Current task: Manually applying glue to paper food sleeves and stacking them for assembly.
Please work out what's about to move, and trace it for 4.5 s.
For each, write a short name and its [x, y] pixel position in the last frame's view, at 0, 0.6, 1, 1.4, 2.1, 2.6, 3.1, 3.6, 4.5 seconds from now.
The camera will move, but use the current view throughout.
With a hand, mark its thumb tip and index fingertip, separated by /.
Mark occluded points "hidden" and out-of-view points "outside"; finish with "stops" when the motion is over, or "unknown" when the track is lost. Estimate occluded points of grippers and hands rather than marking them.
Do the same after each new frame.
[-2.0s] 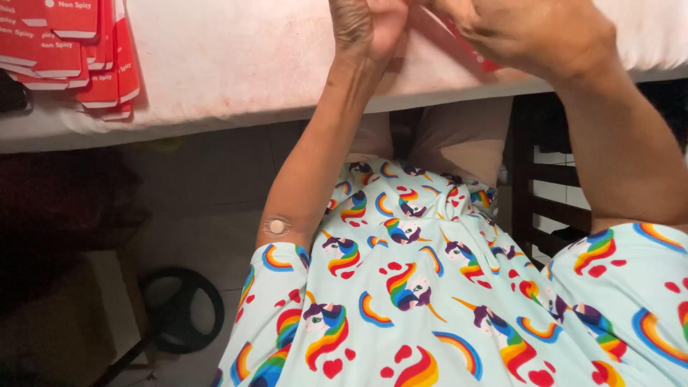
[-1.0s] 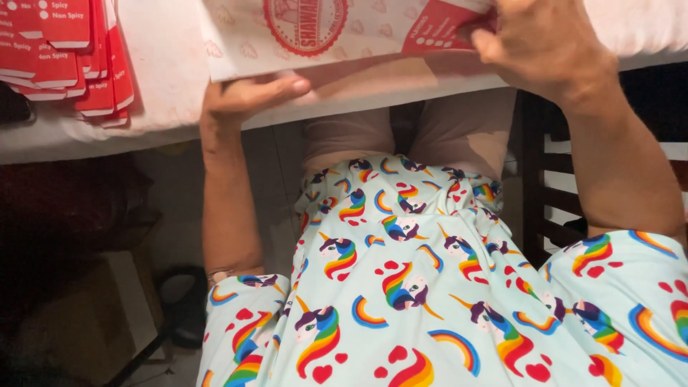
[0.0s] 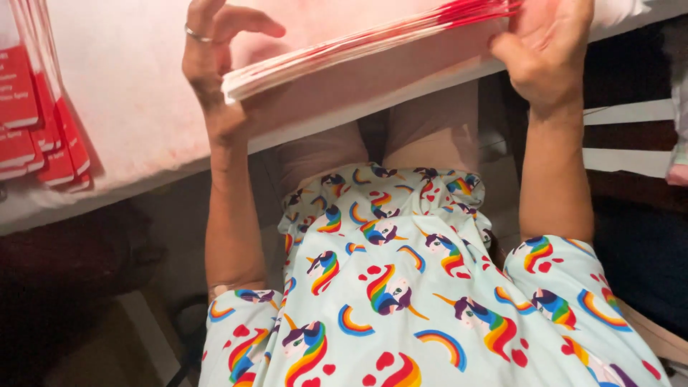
bundle of red and white paper sleeves: [368, 45] [366, 24] [376, 9] stops
left hand: [290, 74]/[235, 2] [291, 30]/outside [300, 32]/outside [295, 40]/outside [300, 35]/outside [303, 34]/outside [301, 33]/outside [293, 27]/outside [285, 25]/outside
right hand: [503, 31]/outside outside outside outside [497, 7]/outside outside outside outside outside

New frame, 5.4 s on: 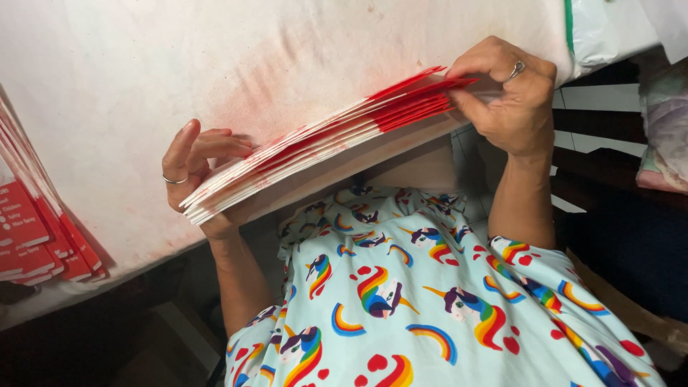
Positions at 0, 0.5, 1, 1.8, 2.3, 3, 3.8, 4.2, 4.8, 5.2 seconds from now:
bundle of red and white paper sleeves: [316, 142] [317, 142] [315, 141] [318, 142] [318, 142] [309, 140] [347, 195] [387, 292] outside outside
left hand: [229, 180]/[190, 127] [239, 174]/[191, 126] [236, 176]/[190, 126] [244, 179]/[191, 124] [247, 179]/[191, 124] [258, 167]/[188, 133] [244, 232]/[138, 152] outside outside outside
right hand: [448, 78]/[452, 72] [457, 57]/[457, 58] [444, 68]/[454, 65] [437, 66]/[441, 66] [453, 69]/[454, 62] [408, 119]/[428, 52] [486, 166]/[541, 116] outside outside outside

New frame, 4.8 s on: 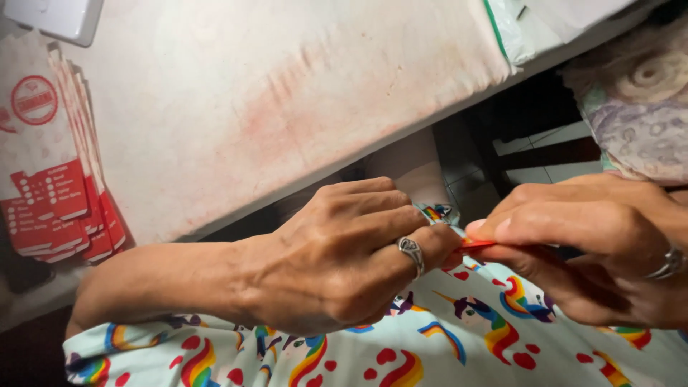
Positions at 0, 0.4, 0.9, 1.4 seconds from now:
bundle of red and white paper sleeves: [464, 246] [435, 204] [371, 185] [389, 42]
left hand: [423, 247]/[454, 242] [412, 208]/[417, 200] [342, 178]/[364, 164] [278, 115]/[271, 62]
right hand: [489, 251]/[482, 233] [479, 210]/[441, 179] [437, 186]/[409, 138] [501, 0]/outside

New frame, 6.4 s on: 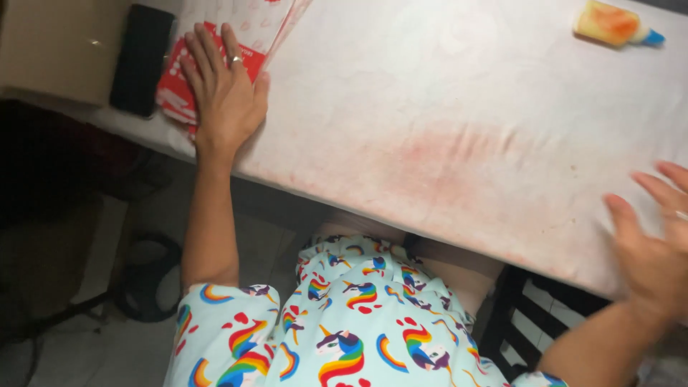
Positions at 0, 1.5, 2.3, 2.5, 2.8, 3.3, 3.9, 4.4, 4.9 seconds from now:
red and white shawarma paper sleeve: hidden [573, 176] [574, 178] [575, 178] [613, 184] [686, 210] stops
red and white shawarma paper sleeve: hidden [462, 117] [462, 117] [462, 117] [464, 116] [544, 167] [564, 176] stops
left hand: [266, 78]/[224, 27] [515, 265]/[523, 253] [515, 252]/[524, 246] [515, 252]/[526, 247] [453, 184]/[481, 166] [524, 222]/[547, 202] [517, 264]/[521, 256] [518, 252]/[517, 247] [509, 255]/[510, 252]
right hand: [601, 190]/[622, 176] [525, 264]/[536, 256] [540, 261]/[548, 262] [540, 259]/[544, 250] [554, 259]/[564, 245] [644, 288]/[641, 262] [523, 266]/[533, 259] [527, 258]/[533, 258] [523, 259]/[530, 257]

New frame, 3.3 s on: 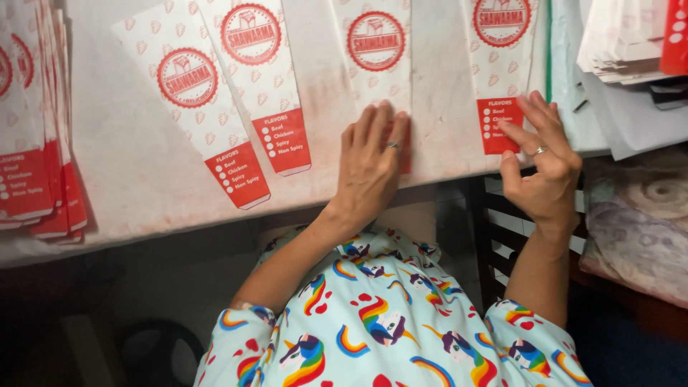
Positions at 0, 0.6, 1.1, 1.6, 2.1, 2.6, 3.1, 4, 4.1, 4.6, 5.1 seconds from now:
red and white shawarma paper sleeve: [502, 58] [501, 60] [501, 60] [501, 60] [501, 60] [501, 60] [507, 62] [510, 70] stops
red and white shawarma paper sleeve: [380, 82] [391, 83] [391, 84] [390, 84] [390, 85] [391, 86] [419, 83] [457, 80] stops
red and white shawarma paper sleeve: [264, 75] [264, 75] [264, 75] [264, 75] [264, 75] [264, 75] [264, 75] [266, 72] [276, 72] [357, 80] [375, 84]
left hand: [394, 141]/[397, 114] [400, 185]/[399, 176] [396, 174]/[393, 170] [391, 180]/[390, 177] [388, 176]/[384, 172] [393, 173]/[386, 158] [423, 175]/[440, 139] [283, 156]/[292, 113] [294, 162]/[303, 117] [383, 186]/[383, 166] [383, 188]/[381, 182]
right hand: [512, 147]/[496, 125] [405, 184]/[410, 173] [406, 174]/[411, 171] [405, 177]/[409, 172] [402, 176]/[411, 168] [405, 175]/[411, 163] [495, 149]/[501, 128] [512, 150]/[508, 137] [490, 149]/[486, 138] [382, 187]/[385, 168] [389, 184]/[392, 176]

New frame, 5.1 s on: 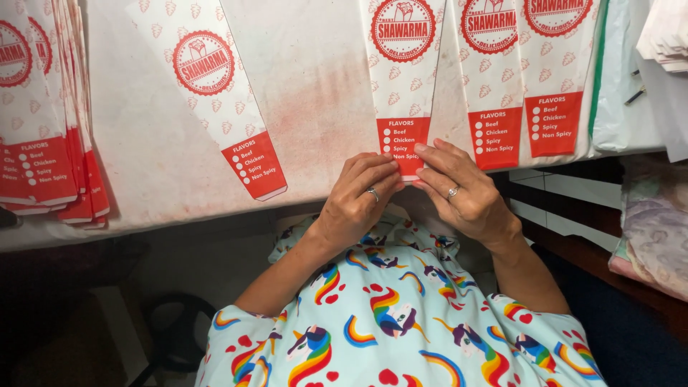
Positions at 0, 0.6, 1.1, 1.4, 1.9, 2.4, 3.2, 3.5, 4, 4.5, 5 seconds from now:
red and white shawarma paper sleeve: [403, 73] [401, 75] [402, 74] [422, 70] [439, 70] stops
red and white shawarma paper sleeve: [222, 100] [222, 100] [222, 100] [222, 100] [222, 100] [258, 92] [366, 72] [371, 80] [370, 82] [372, 79] [380, 78]
left hand: [404, 182]/[403, 177] [397, 171]/[395, 161] [387, 170]/[403, 148] [413, 175]/[431, 143] [433, 174]/[456, 134] [293, 138]/[275, 102] [376, 188]/[370, 167] [380, 187]/[375, 177] [378, 176]/[372, 171] [367, 177]/[378, 153] [383, 179]/[392, 148]
right hand: [411, 179]/[415, 171] [411, 172]/[420, 169] [434, 168]/[428, 161] [492, 158]/[498, 138] [486, 155]/[499, 133] [451, 155]/[453, 136] [385, 187]/[382, 166] [391, 186]/[389, 173] [390, 175]/[396, 170] [412, 171]/[402, 164] [435, 166]/[439, 145]

